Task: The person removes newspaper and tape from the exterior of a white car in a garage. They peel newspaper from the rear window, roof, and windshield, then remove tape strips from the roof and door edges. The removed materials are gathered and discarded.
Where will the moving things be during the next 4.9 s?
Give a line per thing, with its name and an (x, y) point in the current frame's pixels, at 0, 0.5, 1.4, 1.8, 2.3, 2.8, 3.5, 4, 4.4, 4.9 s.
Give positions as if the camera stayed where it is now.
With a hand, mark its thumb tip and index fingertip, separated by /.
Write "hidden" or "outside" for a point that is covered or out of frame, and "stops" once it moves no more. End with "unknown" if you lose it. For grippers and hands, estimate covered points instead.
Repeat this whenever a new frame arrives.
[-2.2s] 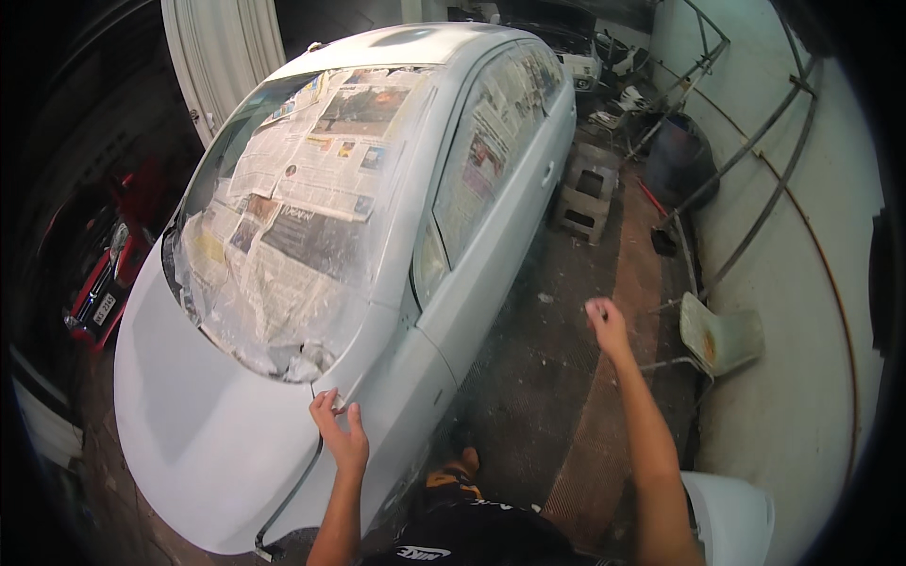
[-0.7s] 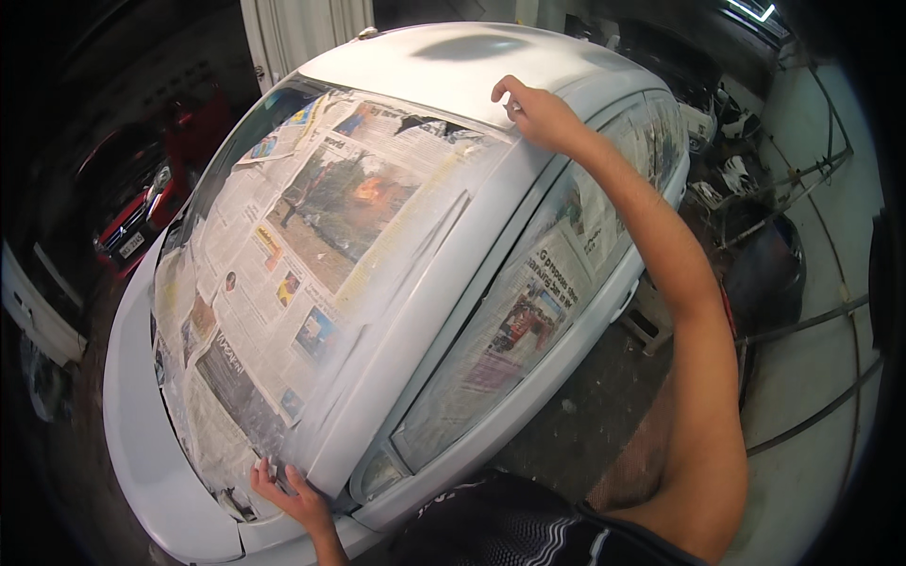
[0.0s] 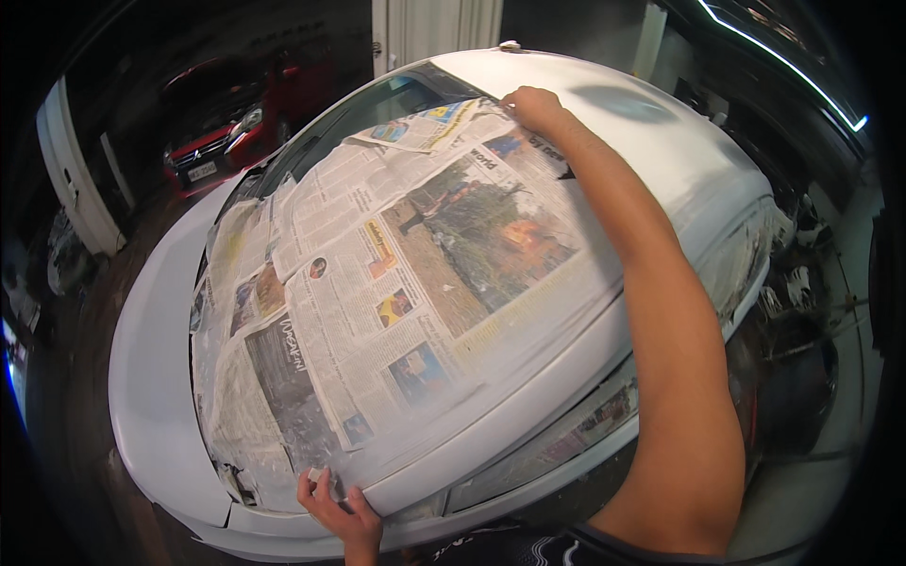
large newspaper masking sheet: (375, 276) (400, 270) (331, 239) (326, 266) (304, 300) (324, 269) (289, 289) (232, 335) (191, 361) (213, 321)
left hand: (351, 490)/(324, 473) (351, 491)/(326, 475) (547, 327)/(543, 251) (352, 324)/(357, 302) (228, 450)/(233, 431) (343, 444)/(315, 392) (275, 416)/(275, 393) (131, 478)/(131, 463) (151, 527)/(147, 513) (212, 486)/(201, 462)
right hand: (515, 113)/(505, 106) (538, 58)/(539, 57) (394, 404)/(372, 375) (468, 449)/(466, 424) (593, 228)/(620, 215) (494, 297)/(504, 278) (305, 467)/(348, 412) (310, 466)/(313, 384) (228, 466)/(217, 443) (232, 527)/(223, 510)

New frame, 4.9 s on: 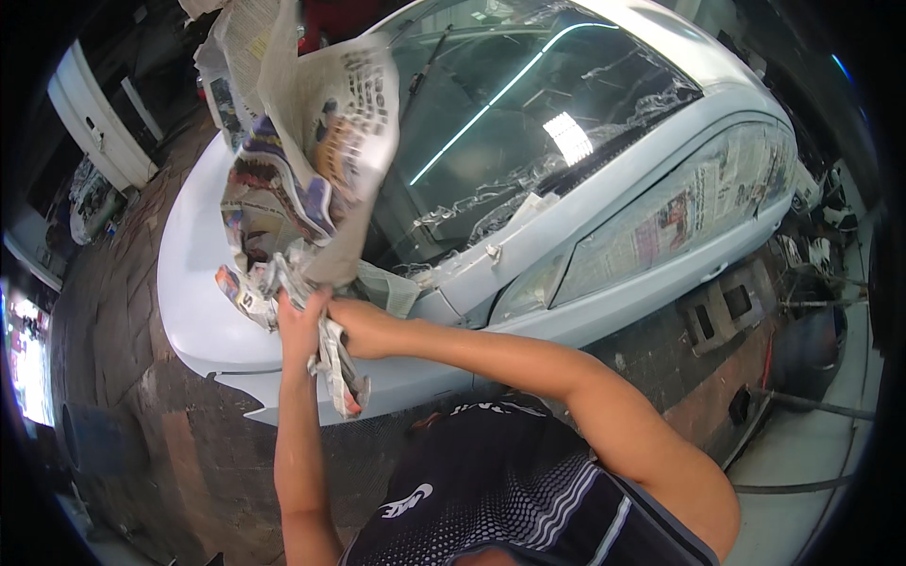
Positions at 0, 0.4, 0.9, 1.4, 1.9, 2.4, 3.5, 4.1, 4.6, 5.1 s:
large newspaper masking sheet: (290, 184) (186, 209) (141, 306) (150, 437) (187, 479) (203, 521) (299, 532) (315, 565) (337, 548) (289, 506)
small paper scrap with tape: hidden (346, 297) (346, 297) (346, 297) (346, 297) (346, 297) (346, 297) (346, 297) (345, 295) (352, 256)
left hand: (316, 291)/(302, 272) (208, 315)/(219, 310) (151, 413)/(159, 398) (215, 518)/(216, 490) (276, 500)/(283, 484) (290, 533)/(277, 524) (304, 535)/(269, 518) (312, 562)/(277, 562) (340, 548)/(303, 548) (283, 503)/(249, 501)
right hand: (330, 342)/(321, 323) (472, 276)/(468, 250) (401, 271)/(387, 262) (317, 328)/(303, 301) (266, 487)/(262, 458) (262, 505)/(251, 486) (263, 545)/(245, 531) (391, 294)/(378, 279) (398, 297)/(393, 296) (429, 219)/(433, 215)

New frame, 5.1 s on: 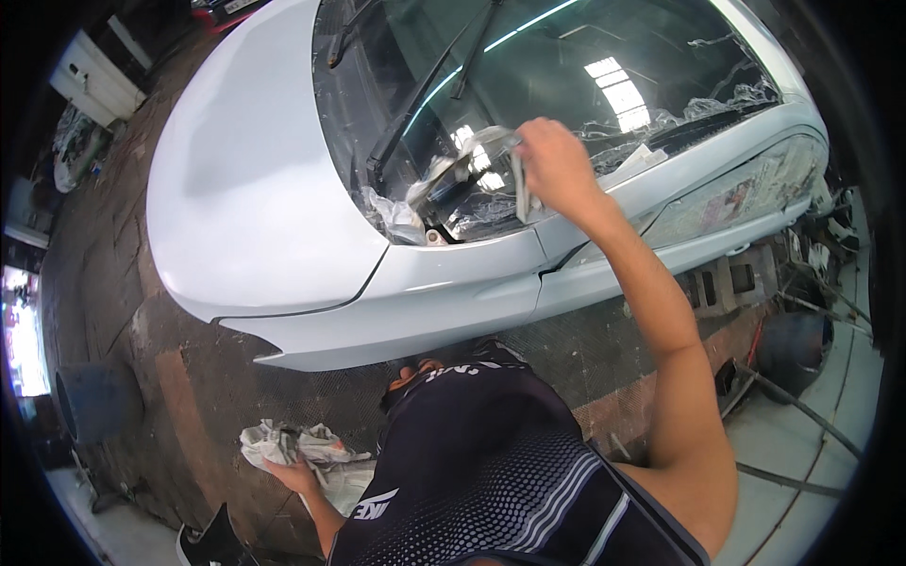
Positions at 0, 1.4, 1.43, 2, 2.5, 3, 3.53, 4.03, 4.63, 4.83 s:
large newspaper masking sheet: (304, 456) (322, 466) (321, 467) (317, 449) (312, 444) (306, 423) (303, 411) (327, 421) (617, 463) (679, 475)
small paper scrap with tape: (446, 181) (449, 206) (446, 205) (439, 196) (498, 155) (527, 136) (631, 318) (606, 354) (599, 356) hidden
left hand: (298, 453)/(261, 456) (317, 467)/(280, 470) (317, 467)/(280, 470) (316, 451)/(279, 457) (307, 443)/(269, 441) (303, 427)/(266, 423) (305, 412)/(278, 393) (331, 432)/(295, 409) (592, 434)/(625, 391) (649, 420)/(667, 391)
right hand: (521, 147)/(526, 143) (478, 201)/(481, 185) (464, 202)/(466, 183) (438, 185)/(441, 177) (521, 149)/(532, 122) (545, 148)/(560, 122) (660, 318)/(678, 295) (638, 373)/(654, 347) (651, 414)/(654, 387) (693, 438)/(689, 406)

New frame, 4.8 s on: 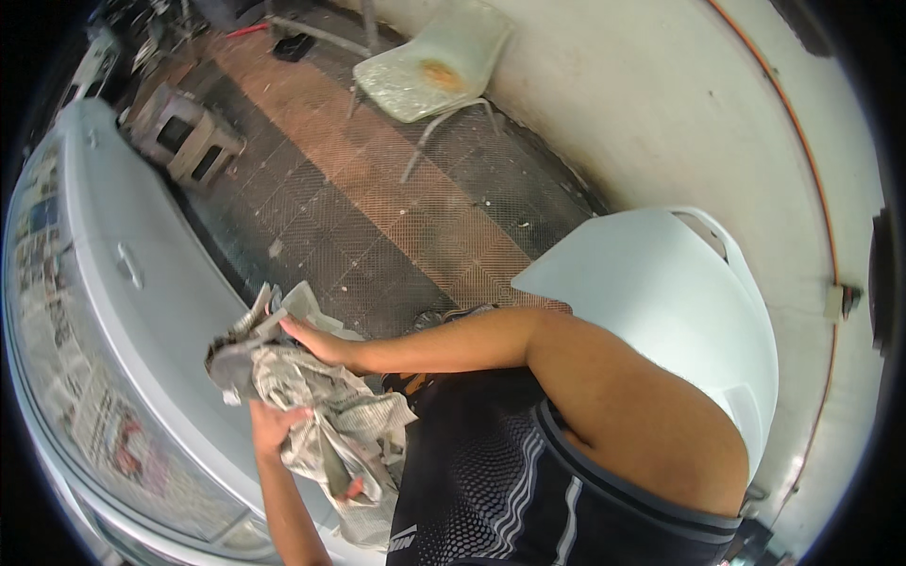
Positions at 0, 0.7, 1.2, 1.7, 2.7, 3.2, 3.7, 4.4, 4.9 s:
large newspaper masking sheet: (326, 417) (246, 220) (323, 199) (397, 228) (465, 262) (364, 327) hidden hidden hidden
left hand: (312, 411)/(274, 368) (253, 194)/(233, 164) (317, 189)/(320, 175) (321, 239)/(316, 233) (388, 438)/(405, 440) (197, 521)/(187, 525) (199, 559)/(196, 565) stops
right hand: (281, 320)/(264, 318) (323, 201)/(340, 179) (380, 178)/(368, 179) (401, 215)/(431, 214) (467, 289)/(474, 286) (213, 304)/(215, 299) unknown

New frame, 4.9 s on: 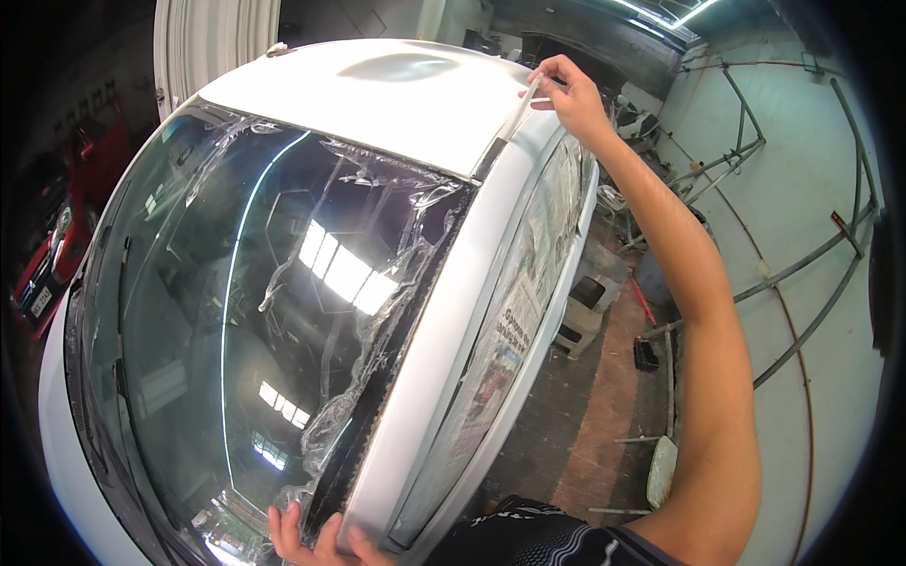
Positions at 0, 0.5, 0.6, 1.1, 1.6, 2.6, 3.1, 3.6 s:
masking tape strip: (518, 110) (532, 68) (528, 69) (536, 75) hidden hidden hidden hidden
long roof trim strip: (503, 139) (503, 139) (503, 139) (503, 139) (516, 119) (512, 121) (506, 111) (540, 75)
left hand: (356, 528)/(334, 514) (337, 501)/(313, 493) (380, 459)/(355, 449) (491, 131)/(471, 122) (478, 116)/(459, 125) (495, 141)/(476, 145) (494, 121)/(459, 133) (514, 66)/(477, 69)
right hand: (541, 75)/(537, 73) (567, 26)/(564, 27) (565, 26)/(562, 27) (550, 25)/(547, 21) (506, 131)/(495, 120) (500, 129)/(499, 115) (499, 115)/(496, 110) (524, 94)/(516, 73)

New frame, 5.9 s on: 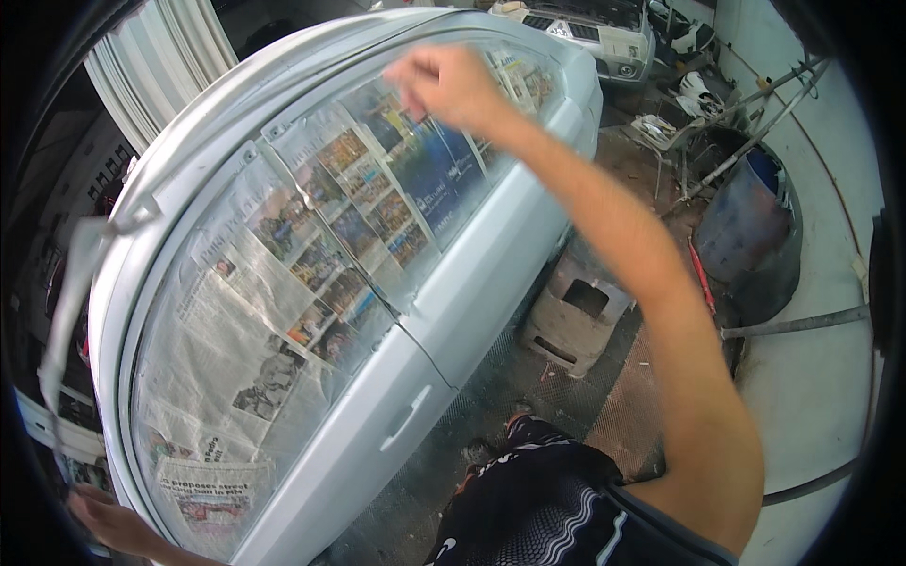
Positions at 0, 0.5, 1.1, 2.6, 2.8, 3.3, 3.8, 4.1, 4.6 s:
long roof trim strip: (142, 209) (329, 187) (474, 137) (455, 129) (460, 115) (477, 102) (482, 112) (491, 92) (488, 79)
left hand: (99, 501)/(98, 493) (388, 543)/(377, 531) (470, 502)/(467, 500) (469, 280)/(454, 284) (470, 279)/(455, 286) (471, 285)/(462, 292) (462, 305)/(452, 311) (445, 274)/(433, 281) (463, 299)/(452, 301)
right hand: (381, 77)/(392, 90) (423, 279)/(369, 278) (497, 339)/(474, 330) (553, 115)/(550, 113) (547, 76)/(545, 71) (538, 54)/(538, 49) (549, 47)/(549, 42) (570, 39)/(570, 36) unknown

